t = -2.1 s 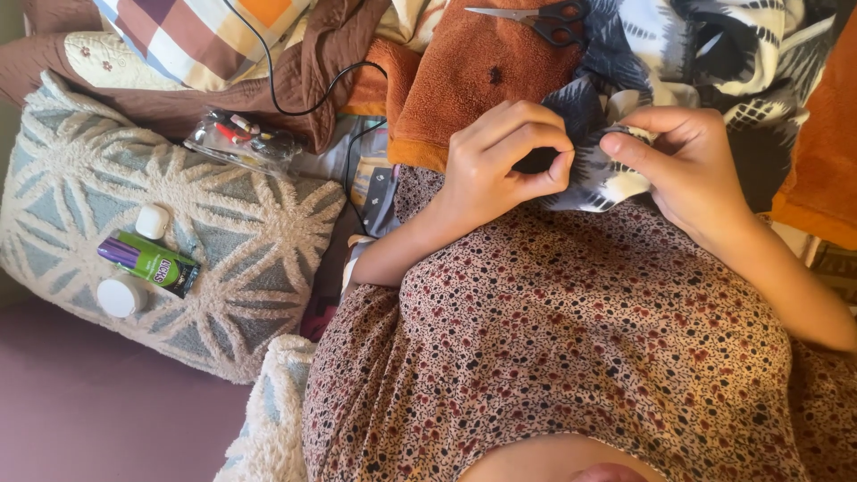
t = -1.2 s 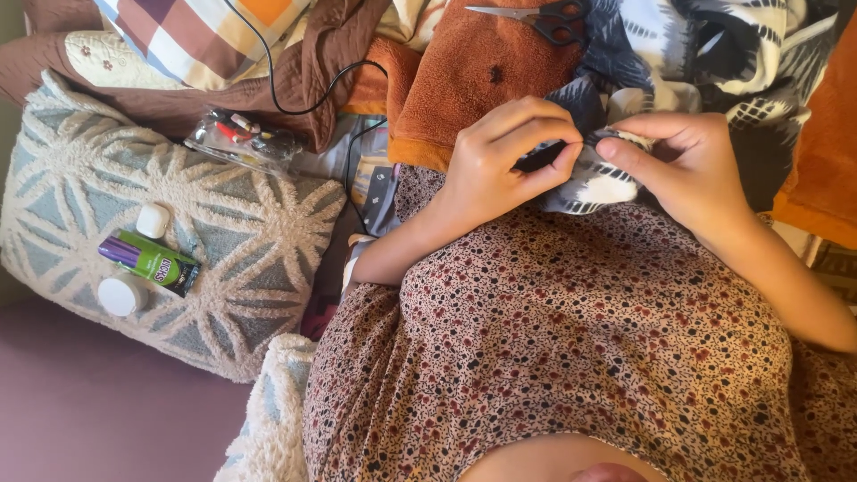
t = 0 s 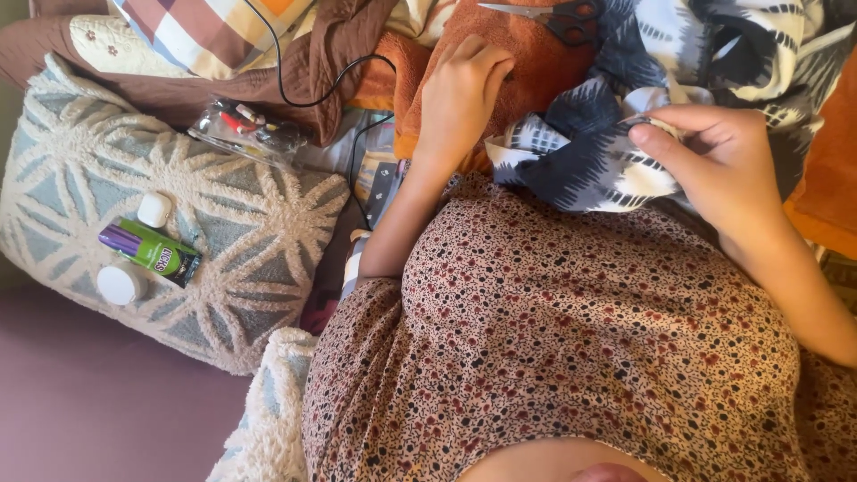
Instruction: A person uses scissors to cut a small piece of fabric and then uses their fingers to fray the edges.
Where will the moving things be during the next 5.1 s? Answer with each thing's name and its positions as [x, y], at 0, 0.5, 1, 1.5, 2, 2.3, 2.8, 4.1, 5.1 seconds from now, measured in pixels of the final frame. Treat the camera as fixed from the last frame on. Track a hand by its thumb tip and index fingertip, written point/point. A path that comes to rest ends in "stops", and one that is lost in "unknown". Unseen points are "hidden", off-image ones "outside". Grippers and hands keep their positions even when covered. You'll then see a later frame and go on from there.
black, white and grey patterned fabric: [666, 91] [672, 101] [675, 100] [679, 102] [676, 102] [678, 101] [681, 94] [682, 101] [682, 102]
left hand: [507, 60]/[505, 66] [594, 157]/[594, 111] [568, 115]/[574, 109] [540, 79]/[534, 70] [594, 146]/[583, 135] [589, 140]/[576, 137] [500, 65]/[494, 72] [593, 160]/[593, 138] [585, 134]/[581, 136]
right hand: [635, 134]/[631, 121] [610, 146]/[602, 135] [614, 151]/[609, 135] [630, 135]/[621, 157] [614, 141]/[609, 167] [615, 139]/[628, 180] [631, 128]/[653, 176] [618, 139]/[610, 139] [618, 142]/[613, 149]

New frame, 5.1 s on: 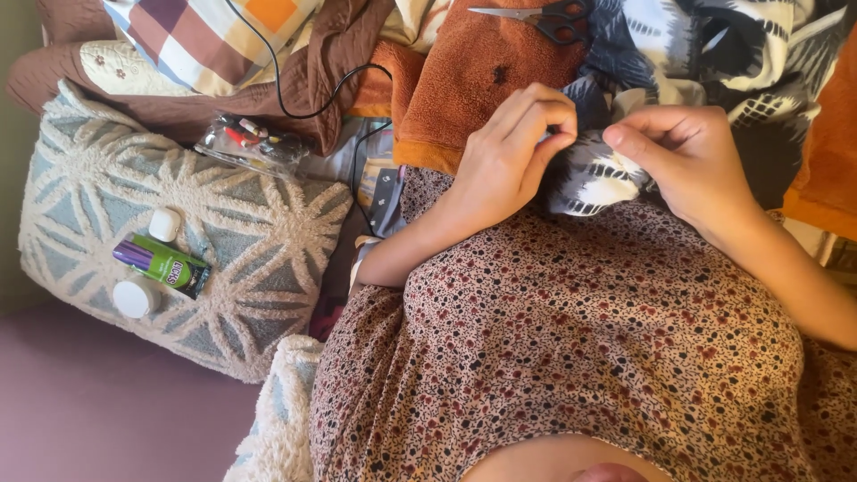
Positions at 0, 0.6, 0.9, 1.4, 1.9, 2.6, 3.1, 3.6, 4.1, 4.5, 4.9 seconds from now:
left hand: [569, 130]/[565, 132] [585, 149]/[591, 132] [586, 133]/[579, 135] [567, 132]/[567, 145] [489, 68]/[487, 75] [494, 67]/[479, 70] [486, 63]/[476, 73] [468, 68]/[473, 79] [497, 71]/[486, 54] [584, 157]/[577, 157] [584, 166]/[594, 151]
right hand: [606, 136]/[602, 143] [606, 135]/[601, 136] [604, 137]/[598, 142] [593, 148]/[589, 152] [615, 132]/[612, 125] [617, 123]/[611, 117] [618, 127]/[609, 118] [618, 128]/[609, 120] [622, 128]/[609, 130] [612, 138]/[606, 137] [615, 140]/[608, 154]

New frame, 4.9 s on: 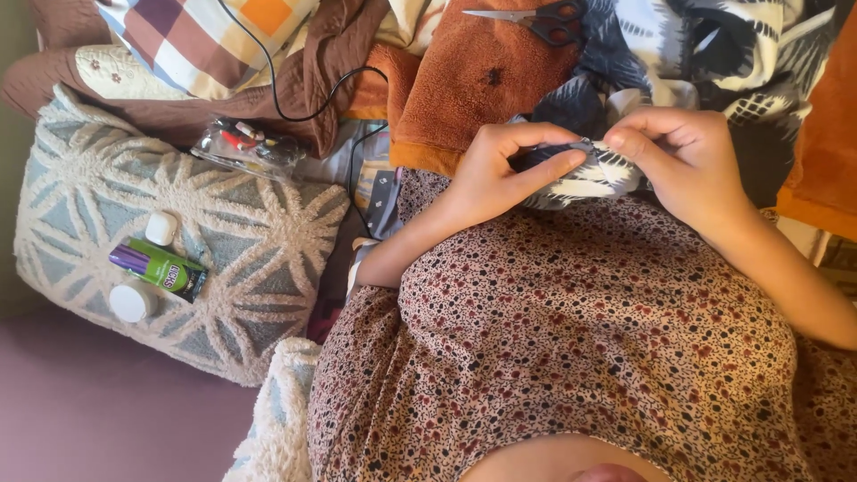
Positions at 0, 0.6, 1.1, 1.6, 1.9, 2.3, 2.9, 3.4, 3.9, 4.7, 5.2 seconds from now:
black, white and grey patterned fabric: [662, 94] [732, 65] [722, 58] [692, 64] [669, 73] [680, 69] [687, 74] [687, 72] [686, 73] [678, 75] [688, 72]
black-handled scissors: [530, 17] [545, 11] [554, 20] [728, 42] [619, 223] [616, 214] [614, 215] [615, 212] [610, 213] [606, 212] [632, 174]
left hand: [578, 160]/[588, 145] [595, 166]/[592, 174] [586, 141]/[592, 147] [537, 149]/[562, 148] [539, 149]/[558, 139] [537, 141]/[555, 138] [540, 145]/[558, 142] [539, 150]/[548, 138] [546, 156]/[558, 147] [545, 166]/[566, 159] [566, 157]/[583, 145]
right hand: [609, 135]/[602, 149] [584, 12]/[575, 15] [571, 41]/[579, 18] [671, 126]/[665, 118] [630, 294]/[611, 258] [631, 286]/[614, 265] [632, 288]/[616, 263] [633, 285]/[622, 268] [622, 286]/[608, 255] [617, 279]/[598, 239] [642, 260]/[603, 233]

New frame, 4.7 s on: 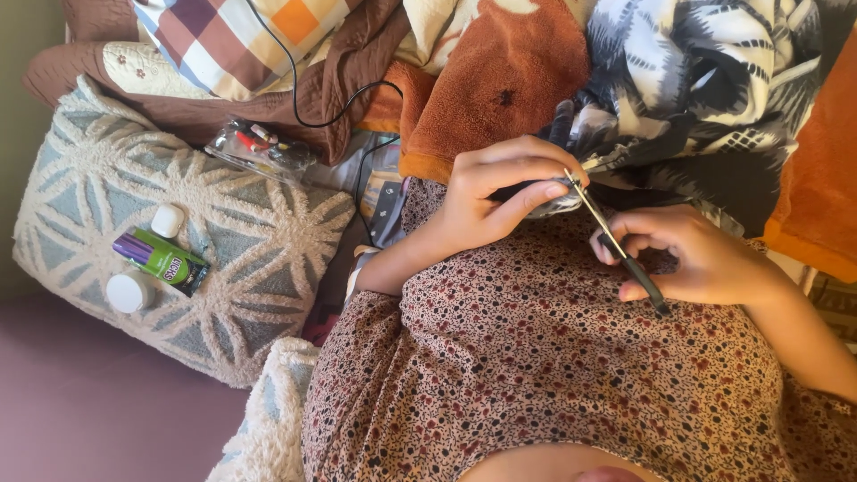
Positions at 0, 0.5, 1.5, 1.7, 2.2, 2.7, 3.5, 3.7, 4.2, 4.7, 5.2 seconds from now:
black-handled scissors: [611, 236] [638, 200] [622, 235] [622, 235] [629, 244] [615, 243] [612, 236] [612, 225] [613, 214] [626, 234] [622, 238]
left hand: [560, 186]/[579, 181] [578, 181]/[594, 171] [550, 160]/[575, 162] [548, 160]/[573, 162] [547, 168]/[563, 164] [549, 167]/[573, 174] [554, 166]/[575, 170] [578, 196]/[594, 187] [579, 191]/[592, 176] [556, 167]/[579, 166] [550, 170]/[569, 162]
right hand: [617, 302]/[601, 262] [645, 281]/[607, 255] [642, 311]/[629, 300] [640, 310]/[633, 302] [653, 316]/[647, 311] [621, 315]/[624, 291] [619, 310]/[615, 286] [618, 296]/[605, 271] [620, 285]/[630, 279] [646, 310]/[631, 298] [639, 315]/[631, 303]

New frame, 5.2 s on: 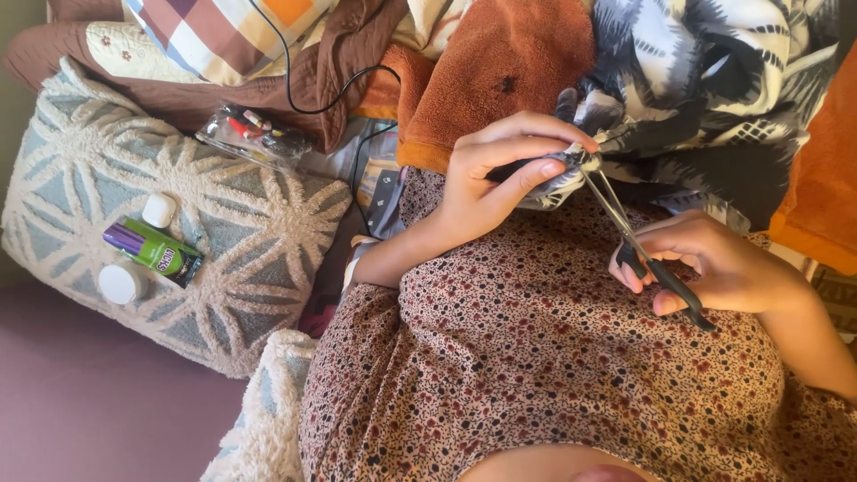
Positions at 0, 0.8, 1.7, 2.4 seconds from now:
black-handled scissors: [629, 234] [631, 236] [629, 237] [654, 225]
left hand: [559, 165]/[579, 157] [562, 169]/[576, 158] [559, 181]/[574, 167] [581, 194]/[597, 183]
right hand: [646, 315]/[637, 300] [640, 316]/[629, 293] [635, 315]/[644, 290] [667, 313]/[636, 279]

